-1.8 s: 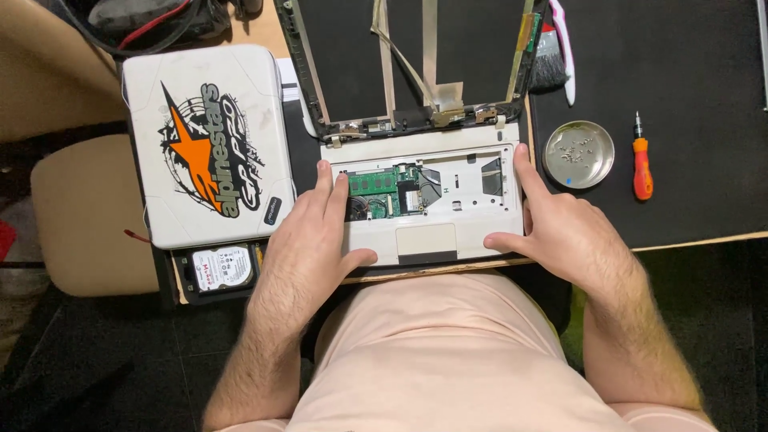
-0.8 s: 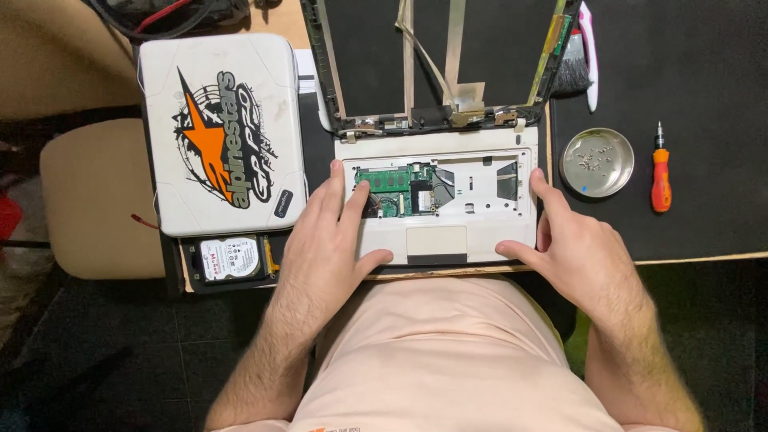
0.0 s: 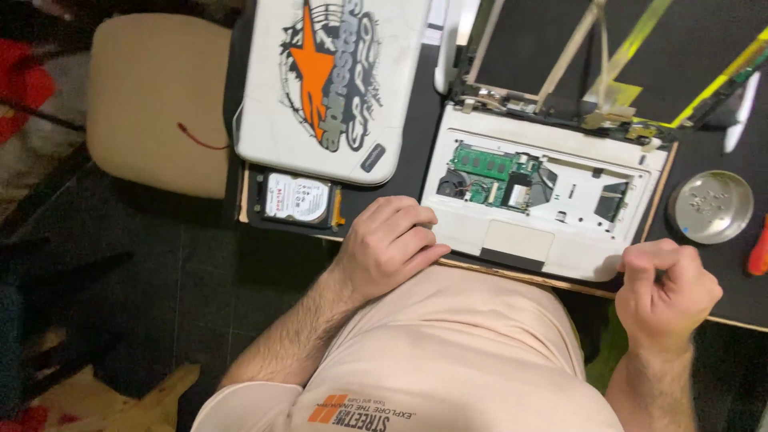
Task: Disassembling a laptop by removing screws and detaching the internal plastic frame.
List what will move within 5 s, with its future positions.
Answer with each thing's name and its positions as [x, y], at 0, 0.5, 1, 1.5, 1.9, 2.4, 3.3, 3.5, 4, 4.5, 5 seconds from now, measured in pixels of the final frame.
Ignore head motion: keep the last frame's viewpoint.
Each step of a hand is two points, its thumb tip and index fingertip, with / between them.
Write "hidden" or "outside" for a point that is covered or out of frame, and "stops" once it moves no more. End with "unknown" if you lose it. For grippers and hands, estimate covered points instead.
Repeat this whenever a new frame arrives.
orange-red screwdriver: [760, 246] [766, 236] outside outside outside outside [750, 180] [706, 145] [673, 165] [666, 176] [650, 187]
left hand: [451, 245]/[426, 242] [501, 232]/[480, 231] [519, 225]/[500, 221] [579, 237]/[578, 194] [577, 243]/[582, 185] [574, 225]/[573, 183] [619, 199]/[608, 171] [624, 188]/[612, 161] [601, 172]/[597, 168] [600, 170]/[594, 171] [600, 169]/[590, 173]
right hand: [644, 247]/[637, 265] [752, 252]/outside outside outside outside outside [747, 172]/outside [699, 143]/outside [659, 158]/[728, 124] [650, 169]/[725, 136] [629, 184]/[704, 145]

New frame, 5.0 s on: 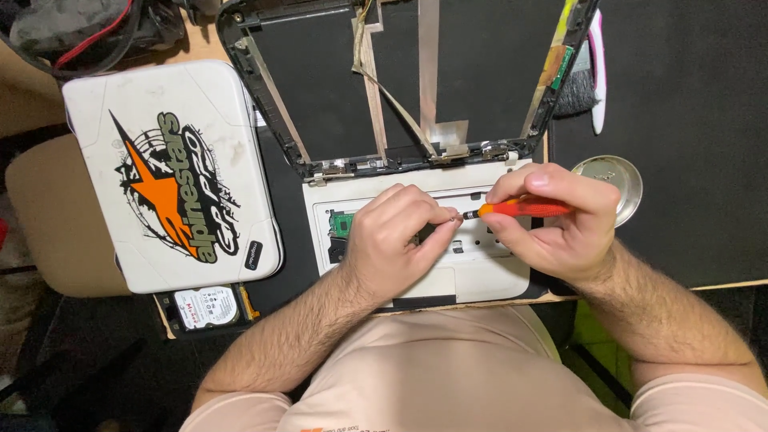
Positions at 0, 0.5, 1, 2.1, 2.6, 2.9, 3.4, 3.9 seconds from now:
orange-red screwdriver: [518, 209] [516, 211] [505, 217] [568, 194] stops
left hand: [457, 213]/[449, 221] [455, 214]/[451, 219] [456, 213]/[457, 216] [488, 264]/[470, 216] [486, 256]/[465, 218] [483, 254]/[465, 218] stops
right hand: [490, 220]/[531, 180] [492, 214]/[530, 180] [490, 226]/[519, 193] [542, 195]/[612, 186] [539, 188]/[604, 179] [537, 186]/[599, 177] [540, 187]/[602, 177] [542, 186]/[607, 176]

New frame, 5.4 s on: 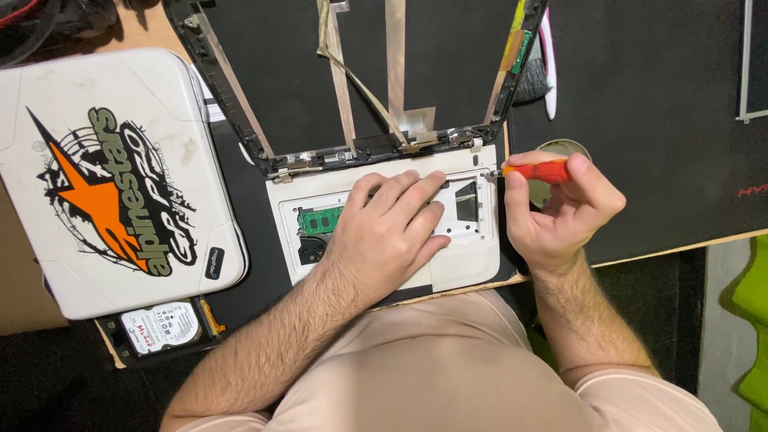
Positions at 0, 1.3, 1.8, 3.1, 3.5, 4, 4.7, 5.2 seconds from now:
orange-red screwdriver: [538, 170] [519, 178] [516, 176] [514, 174] [518, 185] [515, 175] stops
right hand: [511, 171]/[576, 156] [502, 174]/[545, 175] [496, 174]/[537, 165] [497, 171]/[536, 168] [495, 178]/[538, 181] [499, 173]/[538, 171] [499, 176]/[532, 175] [497, 174]/[539, 172]

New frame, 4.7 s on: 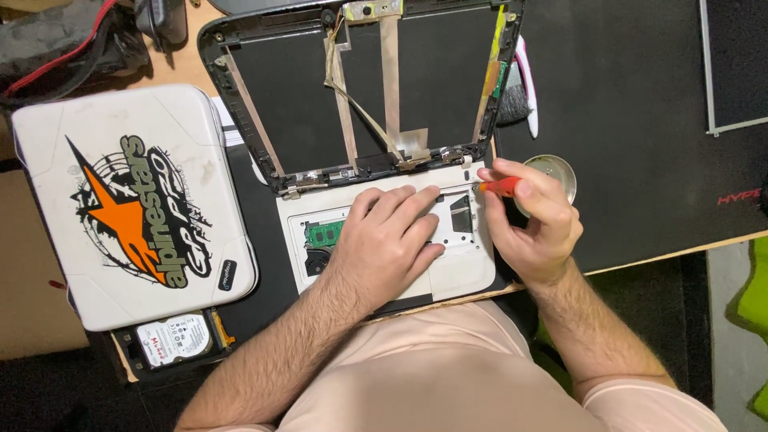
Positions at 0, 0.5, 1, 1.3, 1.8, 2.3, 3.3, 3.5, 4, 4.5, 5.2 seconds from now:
orange-red screwdriver: [500, 186] [503, 189] [504, 184] [622, 172] [627, 172] [626, 168] [630, 170] [631, 170] [599, 180] [520, 218] [429, 244]
left hand: [450, 242]/[431, 221] [448, 243]/[431, 221] [449, 244]/[433, 221] [445, 241]/[436, 227] [448, 239]/[443, 221] [448, 236]/[443, 220] [444, 239]/[440, 220] [445, 238]/[439, 222] [446, 239]/[437, 223] [385, 240]/[386, 240] [379, 282]/[372, 277]
right hand: [487, 188]/[514, 185] [486, 187]/[520, 182] [482, 186]/[522, 178] [608, 169]/[678, 150] [607, 170]/[673, 156] [601, 170]/[668, 151] [610, 170]/[677, 154] [609, 172]/[676, 158] [592, 181]/[638, 154] [505, 227]/[559, 197] [422, 253]/[455, 234]

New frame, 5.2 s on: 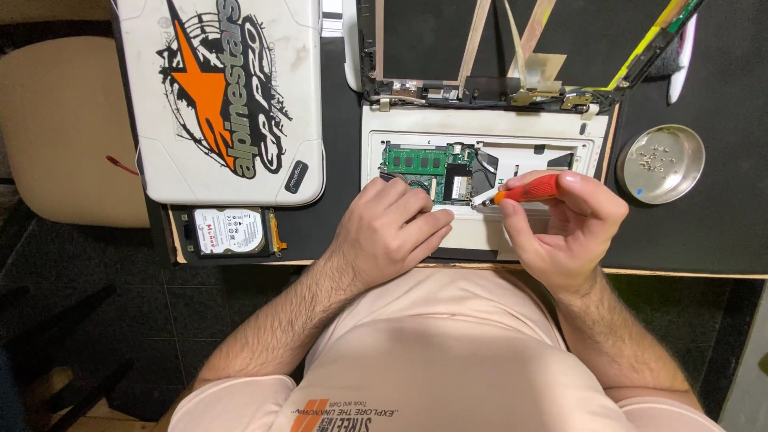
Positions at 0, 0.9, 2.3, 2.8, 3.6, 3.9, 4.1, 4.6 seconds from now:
orange-red screwdriver: [523, 191] [518, 192] [521, 188] [520, 186] [517, 189] [516, 191] [514, 195] [496, 220]
right hand: [506, 202]/[566, 182] [499, 204]/[554, 179] [504, 200]/[560, 170] [505, 198]/[560, 166] [503, 199]/[556, 171] [501, 202]/[553, 174] [493, 203]/[539, 188] [480, 211]/[499, 226]

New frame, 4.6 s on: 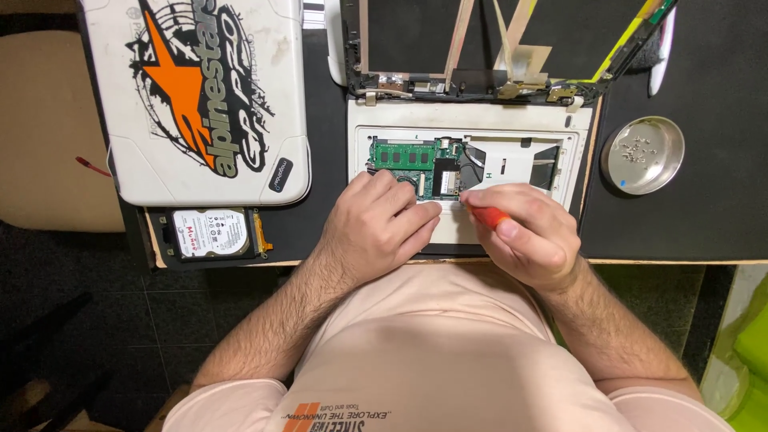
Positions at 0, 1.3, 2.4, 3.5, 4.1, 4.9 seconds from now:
right hand: [469, 206]/[490, 221] [475, 213]/[493, 221] [479, 207]/[505, 213] [471, 216]/[504, 215] [472, 217]/[503, 229] [477, 213]/[500, 222]

